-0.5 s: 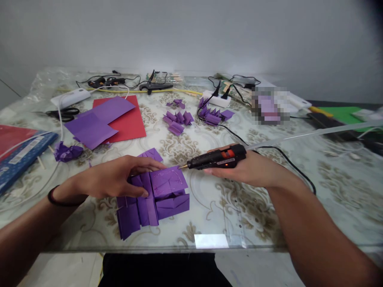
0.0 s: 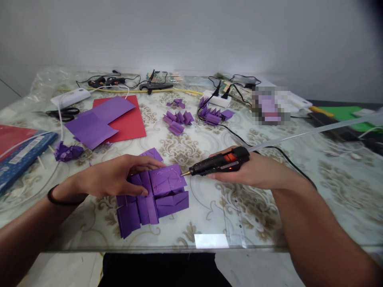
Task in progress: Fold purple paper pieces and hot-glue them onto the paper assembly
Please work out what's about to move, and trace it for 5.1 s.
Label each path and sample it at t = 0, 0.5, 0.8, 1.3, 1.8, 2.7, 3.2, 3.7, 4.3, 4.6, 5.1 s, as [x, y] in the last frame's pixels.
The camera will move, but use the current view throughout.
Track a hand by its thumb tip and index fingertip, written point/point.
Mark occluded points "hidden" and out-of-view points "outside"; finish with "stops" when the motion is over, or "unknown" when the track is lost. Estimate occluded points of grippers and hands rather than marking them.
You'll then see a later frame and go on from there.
black hot glue gun: [221, 157] [222, 156] [219, 143] [211, 143] [206, 144] stops
small folded purple paper piece: [150, 157] [150, 157] [150, 157] [148, 160] [150, 149] [169, 172] [164, 179] [163, 181] [160, 182] [160, 184] [159, 186]
left hand: [149, 192]/[168, 166] [148, 194]/[167, 168] [143, 196]/[160, 165] [147, 169]/[146, 158] [144, 157]/[143, 145] [143, 189]/[148, 177] [145, 189]/[149, 177] [146, 189]/[149, 178] [151, 190]/[155, 178] [154, 193]/[155, 179] [151, 195]/[156, 181]

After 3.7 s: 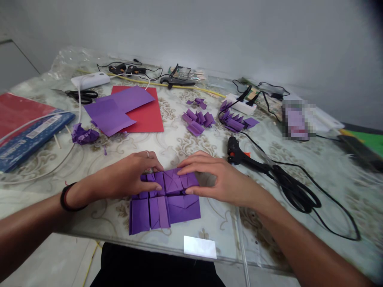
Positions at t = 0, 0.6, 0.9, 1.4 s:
small folded purple paper piece: [181, 180] [176, 181] [175, 182] [173, 184]
left hand: [159, 185]/[163, 174] [166, 187]/[170, 175] [166, 190]/[169, 176] [163, 192]/[169, 179]

